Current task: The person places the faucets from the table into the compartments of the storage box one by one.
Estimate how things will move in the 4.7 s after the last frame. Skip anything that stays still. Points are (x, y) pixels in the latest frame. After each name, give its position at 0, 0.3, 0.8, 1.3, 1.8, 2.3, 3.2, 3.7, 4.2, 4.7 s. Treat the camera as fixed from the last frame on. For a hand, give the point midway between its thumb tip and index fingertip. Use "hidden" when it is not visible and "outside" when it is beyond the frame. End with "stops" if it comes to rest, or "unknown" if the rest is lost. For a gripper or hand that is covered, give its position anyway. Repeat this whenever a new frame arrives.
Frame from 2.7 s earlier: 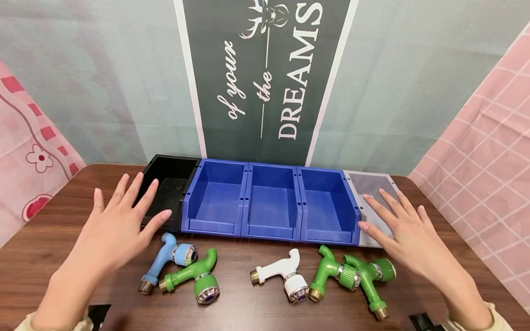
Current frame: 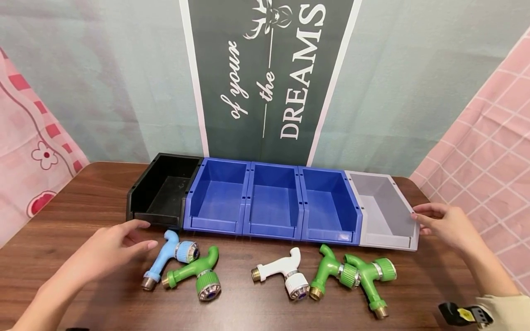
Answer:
light blue faucet: (171, 249) (171, 249) (171, 249) (171, 249) (168, 249) (162, 248) (148, 226) (151, 215) (154, 202) (157, 194)
left hand: (154, 237) (159, 249) (162, 261) (161, 264) (157, 265) (148, 264) (136, 245) (140, 231) (145, 219) (150, 210)

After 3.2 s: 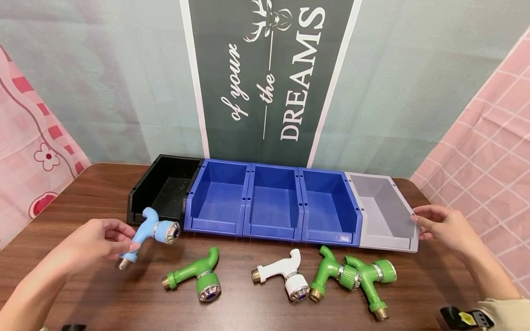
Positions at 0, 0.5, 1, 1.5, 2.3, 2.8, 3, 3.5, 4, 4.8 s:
light blue faucet: (149, 227) (152, 216) (155, 203) (157, 195) (163, 186) (165, 185) (167, 186) (168, 187) (170, 188) (173, 196)
left hand: (137, 245) (141, 232) (146, 220) (151, 211) (159, 200) (162, 198) (164, 199) stops

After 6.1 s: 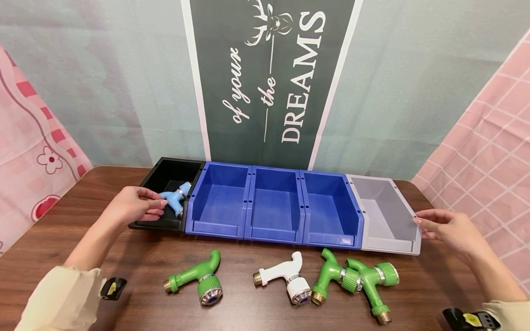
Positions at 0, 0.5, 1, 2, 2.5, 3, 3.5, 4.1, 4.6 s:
left hand: (167, 204) (170, 211) (174, 229) (186, 262) (186, 273) (187, 279) (185, 285) stops

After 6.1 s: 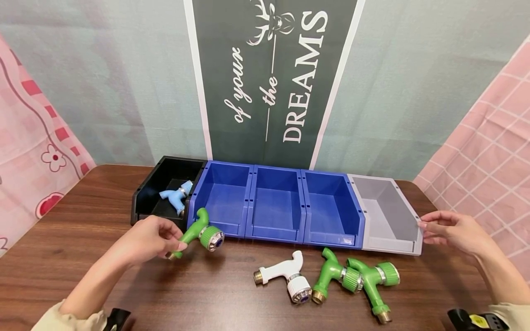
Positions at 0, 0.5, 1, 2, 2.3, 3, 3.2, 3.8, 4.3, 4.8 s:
green faucet: (198, 229) (204, 219) (213, 207) (220, 192) (223, 189) (223, 186) (224, 186) (224, 187) (226, 197) (225, 198)
left hand: (186, 249) (196, 239) (206, 226) (217, 212) (220, 207) (221, 200) (221, 200) (219, 202) (220, 202) (223, 201)

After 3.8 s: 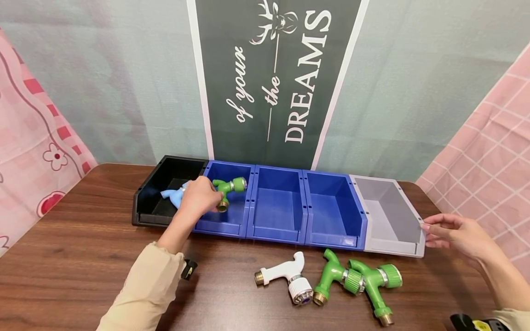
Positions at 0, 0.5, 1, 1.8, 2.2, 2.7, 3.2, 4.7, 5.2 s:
left hand: (220, 202) (222, 202) (225, 201) (230, 205) (233, 211) (242, 223) (252, 234) (278, 269) (277, 274)

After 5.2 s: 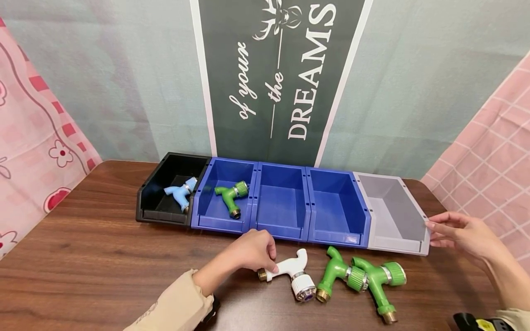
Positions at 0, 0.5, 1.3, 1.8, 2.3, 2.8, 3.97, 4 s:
white faucet: (292, 267) (292, 267) (292, 267) (289, 266) (288, 259) (286, 250) (285, 222) (285, 221)
left hand: (280, 271) (279, 273) (280, 275) (278, 275) (275, 270) (273, 263) (273, 240) (273, 239)

